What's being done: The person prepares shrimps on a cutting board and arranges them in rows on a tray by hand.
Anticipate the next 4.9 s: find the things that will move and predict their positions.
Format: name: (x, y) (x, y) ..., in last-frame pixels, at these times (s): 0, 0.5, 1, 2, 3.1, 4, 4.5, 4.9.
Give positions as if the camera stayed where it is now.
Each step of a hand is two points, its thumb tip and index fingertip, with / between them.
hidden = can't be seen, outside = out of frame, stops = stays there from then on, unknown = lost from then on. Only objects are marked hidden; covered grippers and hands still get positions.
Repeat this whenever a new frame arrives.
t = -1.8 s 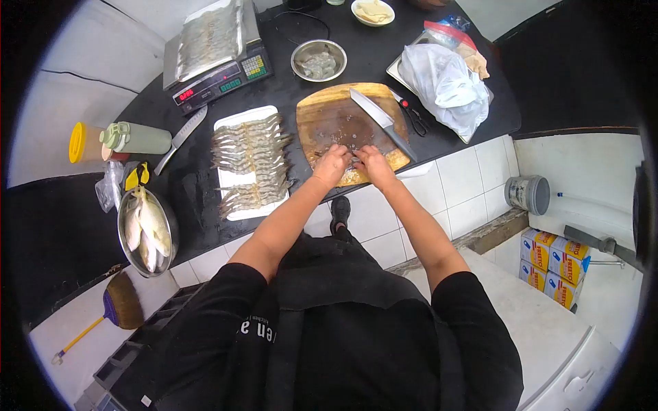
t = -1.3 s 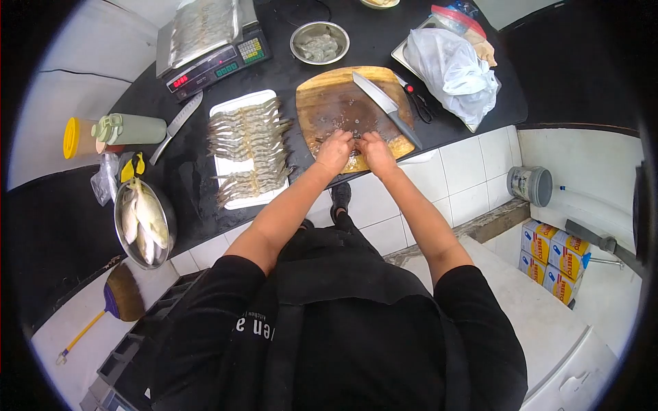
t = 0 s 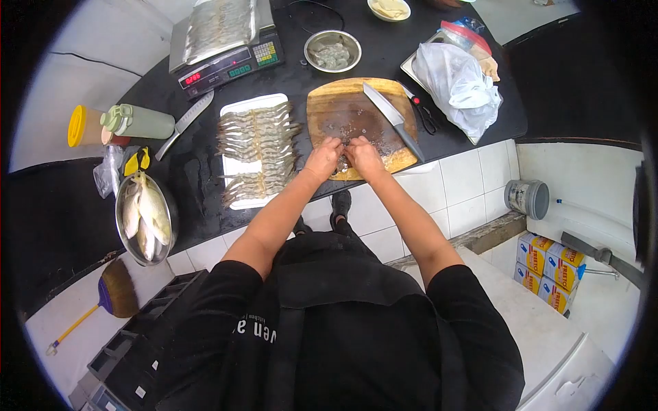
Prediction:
raw grey shrimp: (344, 149) (344, 150) (340, 150) (304, 156) (242, 167) (241, 171) stops
raw grey shrimp: hidden hidden hidden hidden hidden (244, 155) (347, 150) (356, 151)
left hand: (338, 155)/(341, 151) (335, 158)/(342, 150) (333, 155)/(335, 148) (295, 162)/(293, 156) (228, 174)/(232, 170) (246, 163)/(246, 155) (337, 159)/(337, 154) (352, 162)/(352, 158)
right hand: (346, 152)/(349, 151) (346, 161)/(347, 153) (347, 158)/(348, 151) (314, 160)/(313, 153) (256, 163)/(256, 162) (260, 157)/(260, 151) (361, 159)/(362, 153) (360, 160)/(357, 152)

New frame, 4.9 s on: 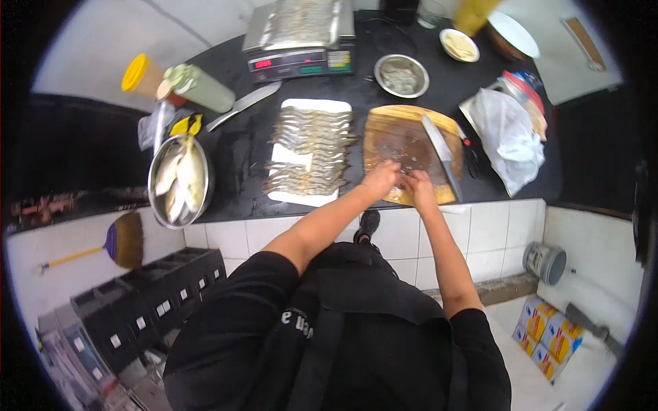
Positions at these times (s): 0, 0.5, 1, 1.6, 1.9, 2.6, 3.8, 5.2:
raw grey shrimp: (403, 176) (402, 176) (405, 176) (405, 176) (397, 176) (368, 164) (295, 150) (289, 161)
left hand: (396, 185)/(397, 181) (397, 182)/(398, 179) (401, 182)/(399, 179) (395, 183)/(397, 180) (389, 179)/(387, 177) (351, 166)/(352, 162) (283, 153)/(287, 151) (398, 181)/(399, 177)
right hand: (404, 185)/(403, 177) (404, 184)/(403, 178) (407, 183)/(406, 179) (407, 181)/(405, 178) (402, 182)/(403, 173) (381, 170)/(380, 162) (305, 155)/(304, 154) (405, 183)/(405, 178)

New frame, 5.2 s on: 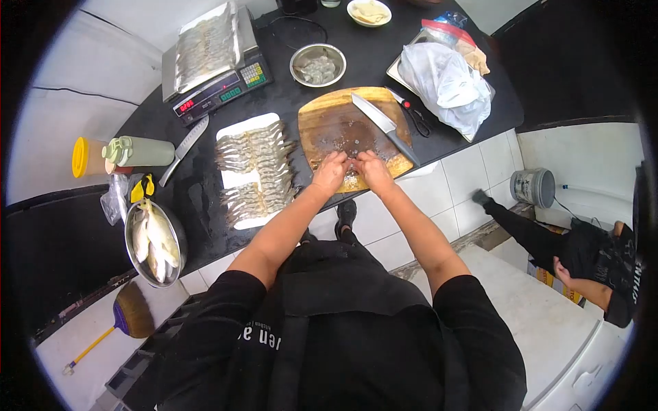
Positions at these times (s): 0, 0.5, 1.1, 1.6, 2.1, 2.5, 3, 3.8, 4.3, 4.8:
raw grey shrimp: (352, 162) (351, 162) (357, 160) (357, 162) (340, 161) (340, 160) (334, 162) (312, 166) (236, 180) (232, 174)
left hand: (348, 169)/(348, 165) (348, 167)/(346, 165) (354, 168)/(352, 166) (353, 167)/(354, 163) (336, 169)/(338, 165) (332, 169)/(334, 167) (328, 169)/(328, 169) (296, 173)/(295, 168) (224, 186)/(225, 184) (220, 179)/(221, 175)
right hand: (356, 168)/(354, 164) (357, 168)/(356, 169) (363, 169)/(360, 165) (363, 168)/(360, 168) (343, 167)/(346, 166) (344, 165)/(347, 164) (336, 168)/(337, 167) (332, 172)/(329, 164) (254, 179)/(255, 175) (249, 172)/(248, 169)

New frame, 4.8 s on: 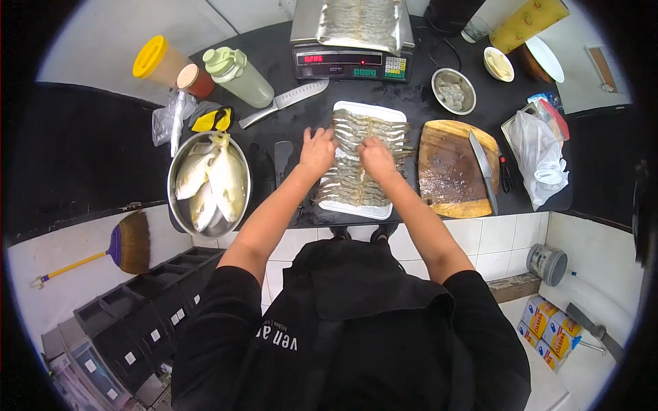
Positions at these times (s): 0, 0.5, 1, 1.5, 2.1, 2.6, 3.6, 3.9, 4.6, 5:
raw grey shrimp: hidden (370, 149) (457, 190) (457, 192) (461, 194) (459, 192) (447, 185) (445, 186) (450, 190) (452, 185)
left hand: (331, 150)/(333, 147) (364, 158)/(364, 151) (449, 194)/(449, 188) (451, 195)/(457, 193) (455, 197)/(455, 195) (455, 196)/(456, 194) (441, 190)/(441, 188) stops
right hand: (362, 157)/(361, 153) (385, 160)/(386, 152) (456, 199)/(460, 189) (456, 197)/(456, 196) (460, 200)/(460, 194) (458, 197)/(455, 196) (446, 191)/(447, 193) (445, 188)/(445, 190) (454, 201)/(457, 186) (453, 196)/(454, 190)

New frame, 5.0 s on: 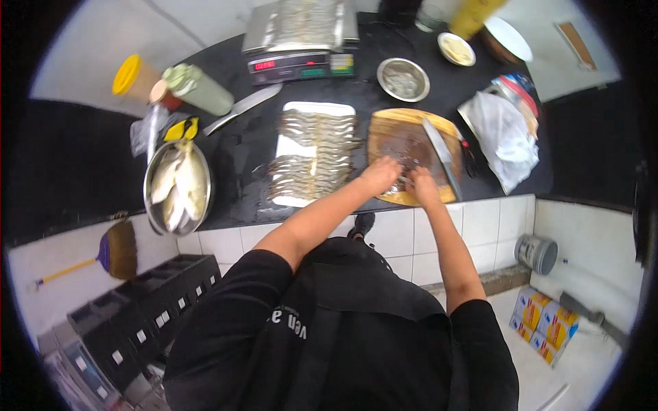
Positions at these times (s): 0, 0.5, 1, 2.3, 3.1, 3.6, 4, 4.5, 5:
raw grey shrimp: (404, 173) (298, 145) (294, 150) stops
raw grey shrimp: hidden hidden hidden (404, 175) (412, 179) (409, 179) (416, 182) (419, 182) (414, 181)
left hand: (393, 176)/(394, 172) (288, 148)/(288, 145) (279, 148)/(279, 148) (400, 183)/(402, 179) (405, 184)/(409, 181) (408, 184)/(410, 181) (411, 186)/(411, 182) (417, 186)/(420, 183) (402, 179)/(405, 174)
right hand: (408, 183)/(409, 177) (312, 154)/(309, 146) (307, 153)/(309, 152) (406, 186)/(407, 179) (411, 186)/(413, 183) (414, 184)/(412, 184) (420, 189)/(423, 175) (422, 188)/(421, 186) (426, 188)/(427, 183)

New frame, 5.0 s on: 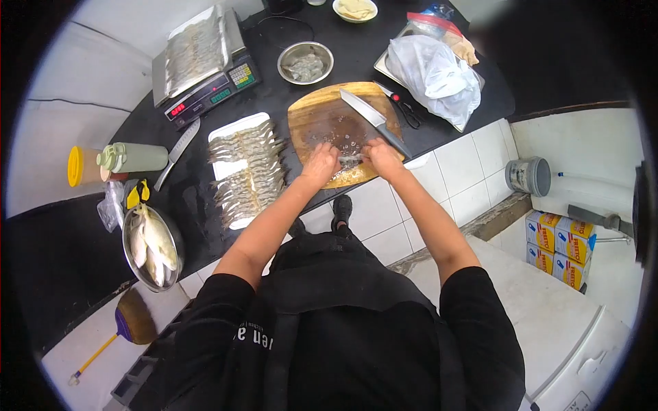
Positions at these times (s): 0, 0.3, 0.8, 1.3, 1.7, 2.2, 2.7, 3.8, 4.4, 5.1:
raw grey shrimp: (350, 158) (304, 153) (228, 169) (226, 162) (228, 167) (231, 174) stops
raw grey shrimp: hidden hidden hidden hidden (224, 151) (337, 156) (354, 155) (353, 154) (352, 155) (346, 154)
left hand: (336, 161)/(338, 154) (285, 161)/(286, 153) (214, 177)/(216, 175) (217, 169)/(219, 163) (219, 165)/(217, 160) (329, 164)/(327, 158) (353, 163)/(353, 158) (350, 160)/(351, 159) (348, 161)/(352, 159) (343, 163)/(345, 157)
right hand: (365, 160)/(364, 155) (325, 155)/(326, 149) (245, 166)/(248, 164) (240, 161)/(238, 159) (236, 160)/(237, 156) (350, 161)/(349, 153) (357, 159)/(357, 158) (358, 159)/(357, 160) (358, 157)/(358, 158) (350, 163)/(349, 155)

